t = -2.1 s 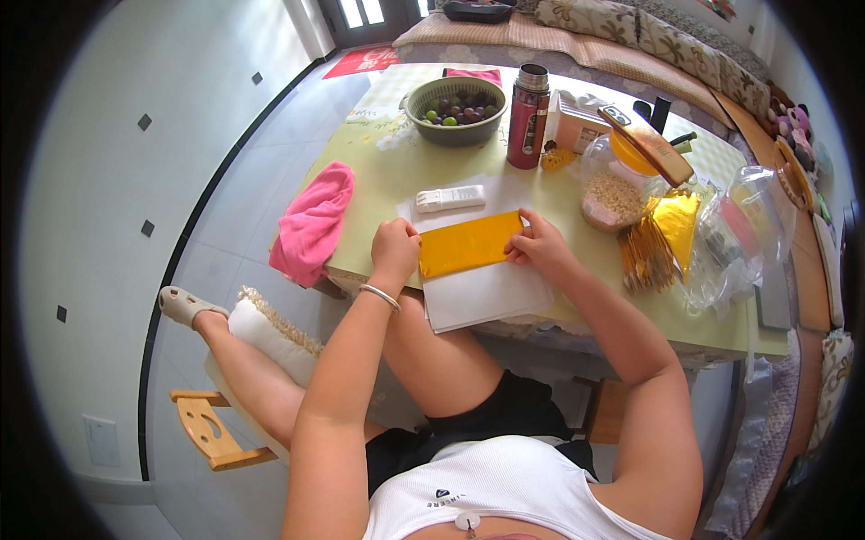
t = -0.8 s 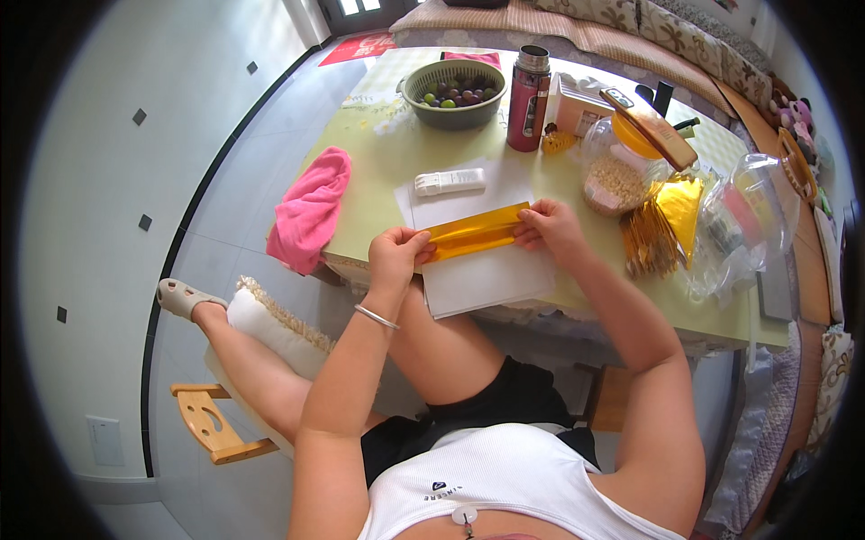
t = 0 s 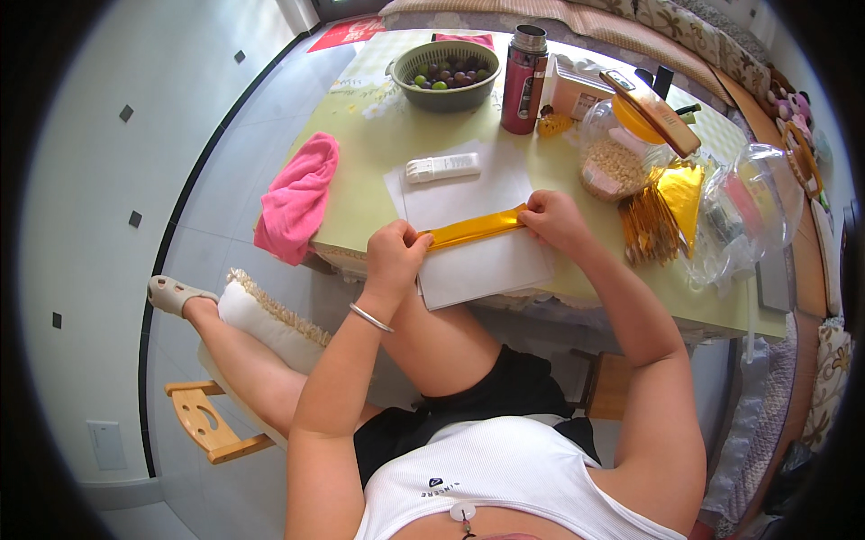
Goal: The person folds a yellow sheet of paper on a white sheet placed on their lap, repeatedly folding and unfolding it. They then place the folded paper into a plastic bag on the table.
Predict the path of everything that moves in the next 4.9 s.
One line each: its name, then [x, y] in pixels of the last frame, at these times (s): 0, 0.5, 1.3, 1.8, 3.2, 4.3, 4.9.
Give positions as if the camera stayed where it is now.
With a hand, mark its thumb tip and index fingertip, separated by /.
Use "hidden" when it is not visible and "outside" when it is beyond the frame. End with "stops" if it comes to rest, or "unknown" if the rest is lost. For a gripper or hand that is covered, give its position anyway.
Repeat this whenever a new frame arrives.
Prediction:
gold foil paper sheet: [473, 228] [475, 231] [465, 235] [472, 233] [464, 234] [462, 226] [465, 167]
left hand: [427, 236]/[414, 242] [432, 241]/[414, 246] [423, 247]/[434, 228] [476, 297]/[435, 237] [429, 269]/[425, 237] [416, 242]/[416, 240] [442, 172]/[447, 164]
right hand: [521, 214]/[526, 220] [524, 218]/[532, 217] [472, 289]/[473, 225] [501, 272]/[510, 213] [493, 267]/[493, 219] [498, 238]/[501, 226] [509, 191]/[539, 132]

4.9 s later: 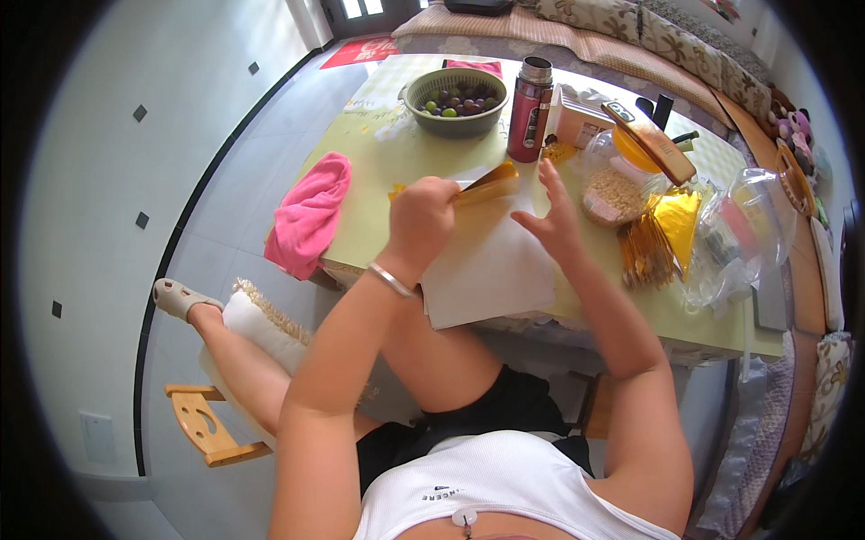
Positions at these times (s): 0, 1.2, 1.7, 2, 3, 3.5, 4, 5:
gold foil paper sheet: [470, 193] [473, 268] [473, 255] [476, 258] [470, 260] [468, 254] [460, 253] [461, 239]
left hand: [449, 198]/[454, 190] [448, 294]/[448, 289] [457, 269]/[445, 240] [487, 312]/[476, 260] [456, 313]/[430, 252] [423, 267]/[426, 245] [403, 265]/[395, 254] [471, 264]/[463, 270]
right hand: [511, 217]/[542, 161] [508, 288]/[515, 283] [508, 251]/[520, 252] [507, 251]/[519, 252] [501, 311]/[510, 256] [516, 280]/[510, 256] [511, 274]/[509, 272] [494, 250]/[502, 228]

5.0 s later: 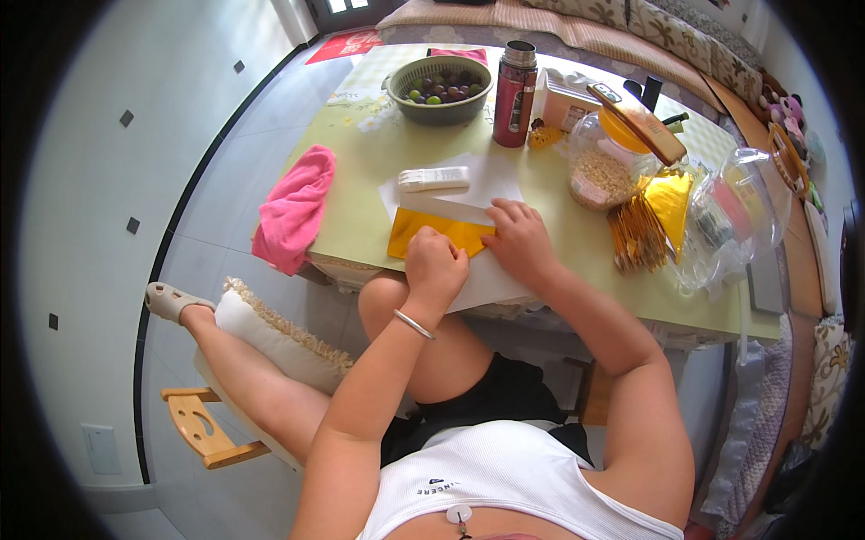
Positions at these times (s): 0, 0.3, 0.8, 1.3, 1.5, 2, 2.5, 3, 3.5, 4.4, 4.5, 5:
gold foil paper sheet: [449, 227] [447, 224] [445, 237] [454, 249] [453, 246] [451, 248] [457, 246] [449, 250] [451, 253] [466, 253] stops
left hand: [461, 251]/[452, 258] [461, 248]/[453, 256] [404, 270]/[410, 256] [433, 283]/[436, 278] [437, 272]/[437, 260] [426, 257]/[416, 230] [430, 261]/[430, 248] [433, 283]/[427, 270] [438, 267]/[427, 257] [456, 280]/[452, 247] [460, 289]/[458, 250] [472, 329]/[481, 266]
right hand: [483, 237]/[491, 214] [465, 293]/[469, 235] [478, 313]/[451, 261] [495, 283]/[479, 266] [465, 277]/[471, 270] [465, 270]/[472, 260] [463, 268]/[449, 245] [462, 269]/[449, 243] [469, 264]/[452, 234] [484, 253]/[467, 225] [486, 253]/[471, 219] [484, 270]/[470, 219]

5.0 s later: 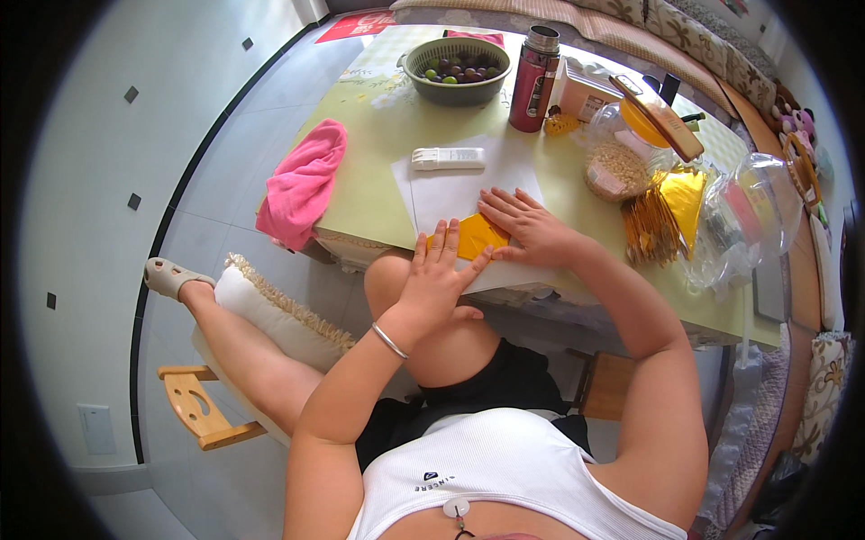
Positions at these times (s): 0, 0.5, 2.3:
gold foil paper sheet: [477, 235] [479, 240] [321, 317]
left hand: [480, 313]/[492, 249] [450, 268]/[446, 234] [299, 348]/[297, 341]
right hand: [494, 254]/[482, 202] [506, 267]/[495, 206] [356, 303]/[346, 296]

